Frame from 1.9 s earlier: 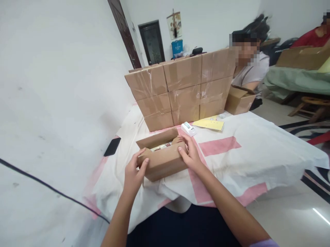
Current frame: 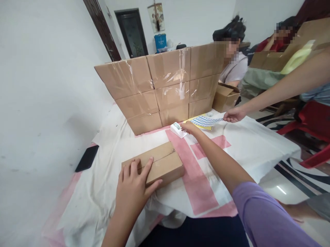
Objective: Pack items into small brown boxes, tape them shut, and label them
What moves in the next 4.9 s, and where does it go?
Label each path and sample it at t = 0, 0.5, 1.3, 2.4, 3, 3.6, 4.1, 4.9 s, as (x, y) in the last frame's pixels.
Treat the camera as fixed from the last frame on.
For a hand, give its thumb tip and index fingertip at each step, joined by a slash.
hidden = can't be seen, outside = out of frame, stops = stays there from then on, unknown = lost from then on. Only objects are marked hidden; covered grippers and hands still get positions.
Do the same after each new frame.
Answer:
small brown cardboard box: (154, 167) (153, 165) (153, 163) (154, 159) (150, 155) (154, 152) (155, 151) (158, 160)
strip of clear tape: hidden hidden (189, 133) (187, 140) (160, 164) (161, 150) (164, 150) (162, 147)
left hand: (156, 177)/(151, 158) (156, 177)/(151, 158) (154, 178)/(152, 155) (156, 169)/(150, 151) (145, 175)/(149, 176) (157, 151)/(158, 155) (160, 152)/(159, 153) (158, 154)/(155, 144)
right hand: (179, 126)/(181, 127) (180, 126)/(180, 129) (187, 129)/(187, 134) (184, 134)/(185, 138) (173, 155)/(172, 146) (165, 148)/(163, 149) (165, 148)/(164, 149) (190, 132)/(187, 131)

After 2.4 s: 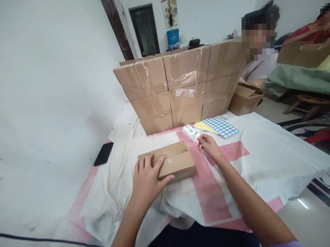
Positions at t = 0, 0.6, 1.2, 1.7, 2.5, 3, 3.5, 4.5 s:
small brown cardboard box: (167, 163) (166, 163) (167, 158) (168, 157) (168, 166) (167, 160) (166, 153) (167, 154)
sheet of blue-bordered labels: (221, 127) (221, 127) (221, 127) (221, 127) (221, 127) (217, 128) (224, 135) (227, 156)
strip of clear tape: (200, 145) (177, 174) (175, 155) (178, 155) (176, 150) (175, 148) stops
left hand: (168, 174)/(163, 155) (162, 183)/(166, 187) (170, 156)/(171, 160) (173, 156)/(171, 158) (170, 158)/(167, 147) (170, 153)/(168, 144) (171, 143)/(168, 135) (168, 145)/(167, 145)
right hand: (197, 138)/(198, 142) (189, 163)/(187, 154) (178, 154)/(176, 154) (178, 153)/(177, 154) (204, 137)/(201, 136) (220, 126)/(222, 126) (232, 131)/(232, 139) (223, 132)/(225, 139)

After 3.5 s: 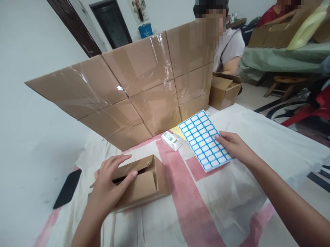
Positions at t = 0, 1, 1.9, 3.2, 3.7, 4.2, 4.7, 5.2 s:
sheet of blue-bordered labels: (205, 141) (211, 171) (205, 144) (205, 144) (203, 146) (200, 157) (208, 162) (212, 167)
left hand: (135, 170)/(132, 158) (125, 180)/(124, 179) (135, 173)/(137, 170) unknown
right hand: (213, 135)/(216, 143) (202, 140)/(206, 147) (148, 173)/(142, 172) (205, 125)/(204, 122) (200, 128)/(199, 128) (194, 132)/(195, 137) (195, 138)/(193, 144) (194, 141)/(193, 147)

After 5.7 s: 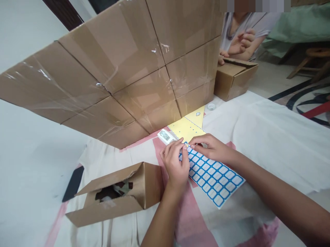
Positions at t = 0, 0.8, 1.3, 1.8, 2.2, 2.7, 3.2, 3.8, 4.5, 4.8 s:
small brown cardboard box: (117, 193) (104, 202) (114, 194) (116, 193) (120, 193) (120, 192) (122, 192) (120, 191) (116, 194) (116, 194)
sheet of blue-bordered labels: (212, 176) (209, 147) stops
small label sticker: (186, 146) outside (101, 225) (120, 206) (125, 205) (125, 203) (117, 206) (126, 201) (120, 235) (142, 218)
left hand: (183, 147)/(186, 146) outside (114, 207)/(113, 214) (116, 205)/(117, 209) (120, 204)/(122, 208) (120, 200)/(125, 202) (111, 207)/(119, 202) (119, 202)/(126, 200) outside outside/(119, 225)
right hand: (189, 147)/(189, 152) (123, 192)/(109, 186) (137, 179)/(118, 186) (141, 179)/(119, 188) (139, 180)/(125, 192) (144, 183)/(133, 190) (146, 186)/(135, 192) (147, 185)/(137, 191) outside (152, 217)/(144, 226)

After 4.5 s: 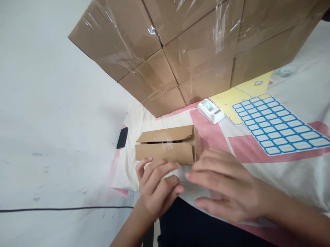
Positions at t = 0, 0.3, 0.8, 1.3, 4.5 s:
small label sticker: (183, 172) (201, 166) (201, 145) (196, 149) hidden
left hand: (179, 184)/(176, 181) (182, 183)/(175, 167) (171, 159)/(164, 137) (170, 159)/(163, 134) (123, 104)/(122, 99)
right hand: (196, 190)/(191, 181) (211, 168)/(206, 172) (207, 150)/(203, 151) (204, 157)/(194, 143) (117, 89)/(120, 95)

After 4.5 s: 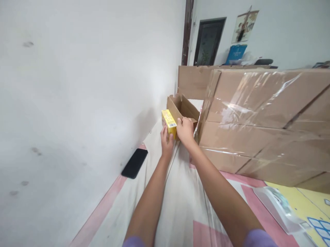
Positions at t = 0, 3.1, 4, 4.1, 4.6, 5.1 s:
small brown cardboard box: (184, 113) hidden outside outside outside outside
small yellow carton: (169, 123) outside outside outside hidden hidden
left hand: (172, 133)/(169, 126) outside outside outside/(213, 227) outside/(237, 238) outside

